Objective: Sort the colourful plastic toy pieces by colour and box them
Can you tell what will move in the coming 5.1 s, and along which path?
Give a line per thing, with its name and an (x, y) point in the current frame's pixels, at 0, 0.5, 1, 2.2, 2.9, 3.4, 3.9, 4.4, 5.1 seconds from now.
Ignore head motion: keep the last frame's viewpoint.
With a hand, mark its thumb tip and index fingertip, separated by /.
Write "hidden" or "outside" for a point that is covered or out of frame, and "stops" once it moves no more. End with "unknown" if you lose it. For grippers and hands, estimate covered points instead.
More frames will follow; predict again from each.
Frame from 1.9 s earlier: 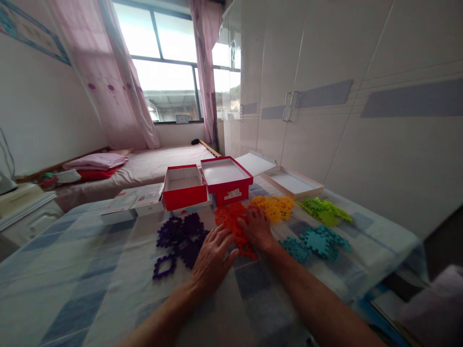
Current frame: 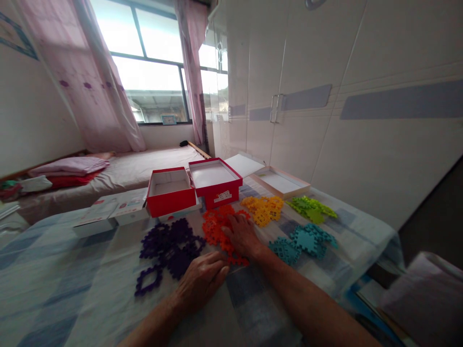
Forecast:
large bunch of yellow toy pieces: (268, 209) (261, 209) hidden (272, 186) (275, 180) stops
small bunch of yellow toy pieces: hidden hidden hidden (271, 204) (271, 203) (271, 204) (251, 202) (250, 200) (253, 204)
right hand: (224, 226)/(227, 218) (248, 200)/(252, 190) unknown

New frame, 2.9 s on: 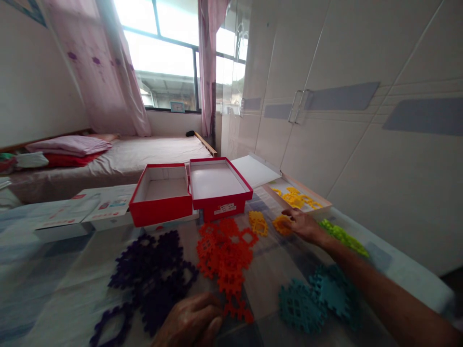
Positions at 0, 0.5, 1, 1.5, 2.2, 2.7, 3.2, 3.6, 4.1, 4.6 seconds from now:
small bunch of yellow toy pieces: (283, 225) (283, 225) (259, 220) (259, 217) (262, 225) (267, 222) (294, 194) hidden hidden hidden
yellow toy piece: (258, 224) (258, 224) (258, 224) (258, 224) (258, 224) (258, 224) (258, 224) (258, 236) (288, 200) hidden
right hand: (283, 219)/(282, 212) (281, 229)/(285, 217) (253, 220)/(257, 217) (256, 221)/(260, 215) (257, 228)/(260, 225) (264, 226)/(265, 220) (287, 188)/(293, 184) (259, 244)/(251, 224) (281, 204)/(285, 192) (244, 207)/(233, 196)

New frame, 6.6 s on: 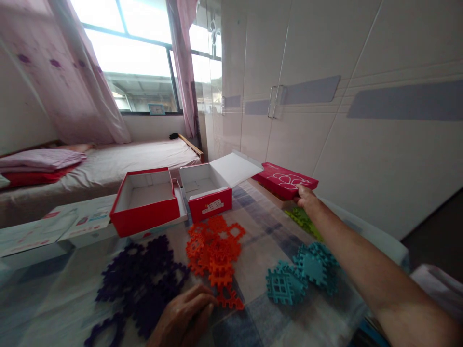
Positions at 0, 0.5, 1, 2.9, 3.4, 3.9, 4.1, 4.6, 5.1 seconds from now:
large bunch of lime green toy pieces: (303, 222) (303, 222) (303, 222) (303, 222) (303, 222) (301, 220) (296, 220) (302, 217) (304, 212)

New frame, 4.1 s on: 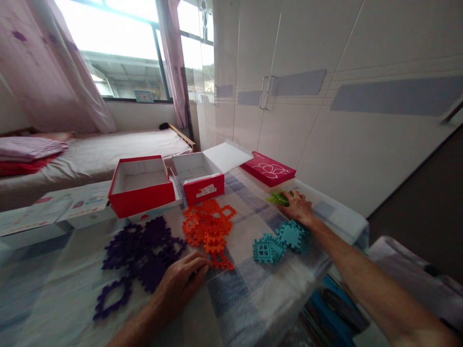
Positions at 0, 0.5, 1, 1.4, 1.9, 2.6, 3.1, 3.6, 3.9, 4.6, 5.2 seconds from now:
large bunch of lime green toy pieces: (279, 199) (286, 197) (289, 193) (290, 195) (257, 190) (186, 178) stops
lime green toy piece: hidden hidden hidden (270, 199) (270, 199) (270, 199) (270, 199) (269, 199) (269, 199) (257, 199) (244, 197)
right hand: (280, 204)/(281, 194) (288, 201)/(286, 191) (293, 197)/(290, 187) (295, 196)/(293, 191) unknown

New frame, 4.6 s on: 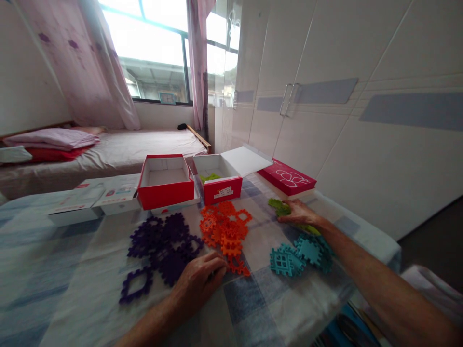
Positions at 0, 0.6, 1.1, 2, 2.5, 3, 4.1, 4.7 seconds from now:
small bunch of lime green toy pieces: (307, 228) (307, 228) (303, 221) (297, 211) (284, 208) (279, 207) (231, 170) hidden
right hand: (279, 219)/(282, 202) (284, 207)/(285, 198) (299, 225)/(304, 220) (291, 202)/(293, 209) (282, 217)/(287, 209) (276, 219)/(277, 202) (241, 148)/(239, 150) (268, 211)/(270, 199)

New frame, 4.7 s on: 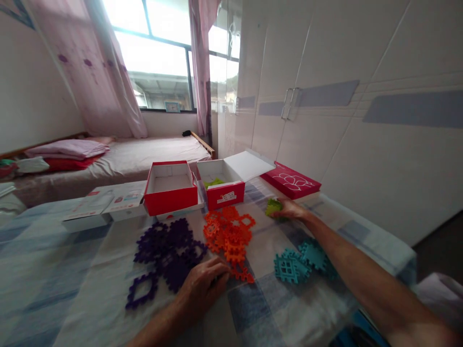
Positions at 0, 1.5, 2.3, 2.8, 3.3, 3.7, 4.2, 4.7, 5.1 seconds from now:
red shoebox with hinged lid: (220, 184) (220, 184) (220, 184) (219, 183) (239, 180) (256, 185) (255, 185) (252, 184) (251, 184)
large bunch of lime green toy pieces: (214, 183) (214, 183) (214, 183) (213, 181) (233, 179) (250, 183) hidden hidden hidden

